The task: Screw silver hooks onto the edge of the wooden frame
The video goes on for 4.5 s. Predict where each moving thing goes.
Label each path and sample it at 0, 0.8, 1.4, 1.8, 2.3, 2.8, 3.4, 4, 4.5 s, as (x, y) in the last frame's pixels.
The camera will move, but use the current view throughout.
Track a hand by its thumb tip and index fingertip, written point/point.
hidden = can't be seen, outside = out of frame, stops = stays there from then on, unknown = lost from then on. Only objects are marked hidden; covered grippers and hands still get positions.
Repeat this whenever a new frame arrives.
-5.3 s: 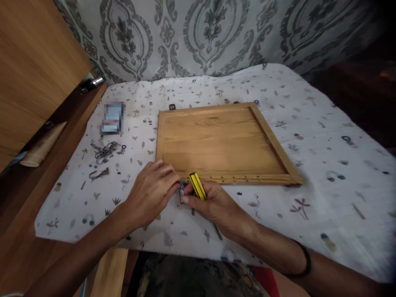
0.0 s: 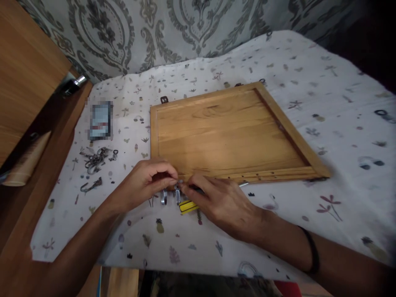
left hand: (178, 178)/(176, 185) (181, 179)/(178, 186) (177, 178)/(177, 184) (181, 180)/(179, 186) (181, 181)/(180, 188) (178, 177)/(181, 185) (125, 156)/(131, 157) (98, 163)/(106, 162) (98, 164)/(110, 165)
right hand: (193, 188)/(184, 188) (193, 188)/(186, 189) (192, 188)/(186, 191) (193, 188)/(186, 190) (193, 188)/(186, 190) (193, 187)/(184, 189) (197, 187)/(183, 190) (205, 185)/(180, 192) (207, 186)/(180, 192)

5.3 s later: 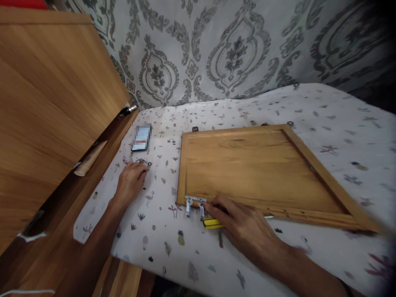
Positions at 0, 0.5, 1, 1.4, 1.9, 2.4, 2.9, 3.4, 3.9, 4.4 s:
small screw: hidden hidden hidden (159, 176) (200, 203) (203, 204) (203, 203) (203, 201) (203, 201) hidden
left hand: (144, 171)/(150, 172) (145, 171)/(149, 173) (147, 169)/(147, 173) (158, 175)/(157, 179) (199, 200)/(197, 204) (200, 201)/(202, 206) (201, 202)/(197, 203) (203, 202)/(197, 195) (203, 203)/(199, 191) (206, 205)/(203, 191)
right hand: (229, 209)/(207, 209) (222, 207)/(208, 211) (221, 209)/(208, 210) (218, 210)/(207, 210) (218, 211)/(207, 208) stops

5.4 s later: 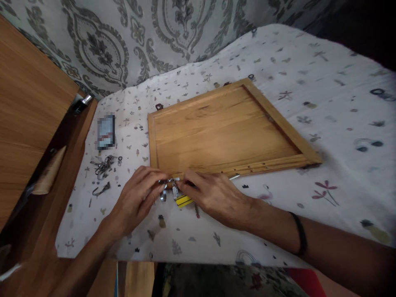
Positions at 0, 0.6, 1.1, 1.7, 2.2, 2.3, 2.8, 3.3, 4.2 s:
left hand: (162, 185)/(168, 177) (161, 197)/(176, 182) (165, 198)/(177, 180) (167, 195)/(181, 179) (167, 201)/(177, 184) (169, 201)/(177, 182) (169, 199)/(177, 183) (172, 203)/(174, 189) (174, 199)/(177, 190)

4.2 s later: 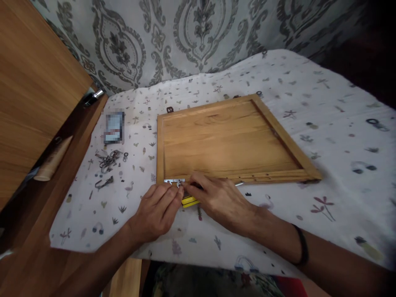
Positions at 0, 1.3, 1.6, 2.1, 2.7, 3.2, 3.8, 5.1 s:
yellow and black screwdriver: (191, 200) (179, 161) (178, 162) (178, 162) (178, 161) (176, 162) (167, 161) (167, 159)
right hand: (195, 188)/(188, 190) (172, 156)/(171, 160) (171, 157)/(169, 161) (169, 159)/(171, 162) (171, 155)/(176, 163) (162, 164)/(174, 164) (163, 151)/(155, 150) (153, 147)/(160, 150)

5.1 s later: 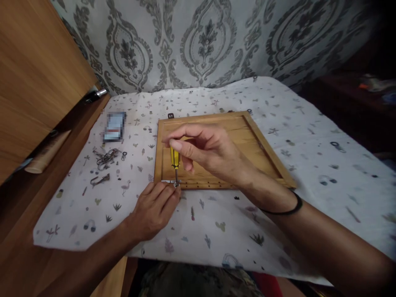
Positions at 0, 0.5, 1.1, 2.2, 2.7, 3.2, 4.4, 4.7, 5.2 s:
right hand: (166, 145)/(168, 149) (169, 146)/(168, 150) (168, 152)/(170, 152) (165, 159)/(182, 155) (162, 161)/(188, 153) (163, 156)/(187, 152) (168, 157)/(175, 154) (167, 161)/(178, 157) (166, 166)/(176, 164)

